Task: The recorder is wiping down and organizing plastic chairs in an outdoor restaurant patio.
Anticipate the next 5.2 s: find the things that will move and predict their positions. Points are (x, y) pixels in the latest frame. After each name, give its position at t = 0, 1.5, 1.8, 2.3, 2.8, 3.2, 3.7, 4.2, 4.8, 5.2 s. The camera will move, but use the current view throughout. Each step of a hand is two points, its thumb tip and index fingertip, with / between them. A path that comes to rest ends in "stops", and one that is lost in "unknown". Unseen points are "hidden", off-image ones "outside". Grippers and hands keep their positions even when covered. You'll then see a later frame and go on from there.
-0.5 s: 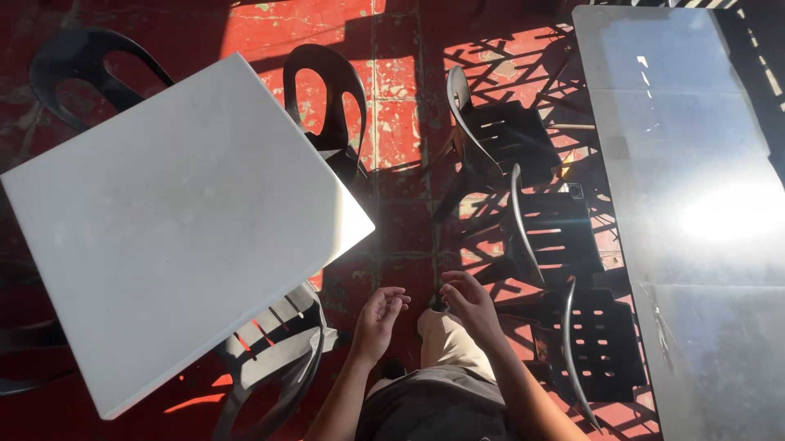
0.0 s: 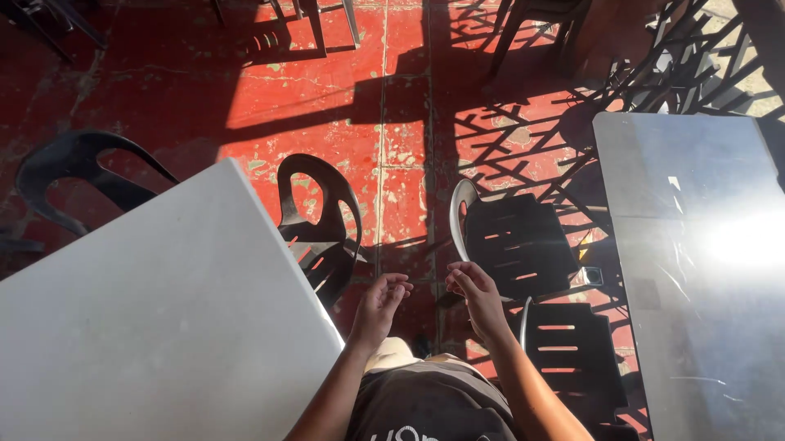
black plastic chair with slotted seat: (509, 241) (509, 241) (509, 241) (509, 241) (509, 241) (498, 117) (490, 157) (527, 207) (542, 218) (539, 215)
left hand: (403, 289)/(407, 278) outside outside outside outside (487, 30)/(497, 46) (478, 80)/(483, 94) (479, 116)/(498, 138) (508, 150)/(509, 159) (400, 154)/(404, 168)
right hand: (453, 270)/(447, 269) (442, 62)/(444, 67) (461, 22)/(483, 14) outside (475, 32)/(460, 47) (462, 79)/(452, 88) (457, 105)/(450, 121) (477, 190)/(464, 201) (440, 171)/(441, 183) (360, 162)/(359, 166)

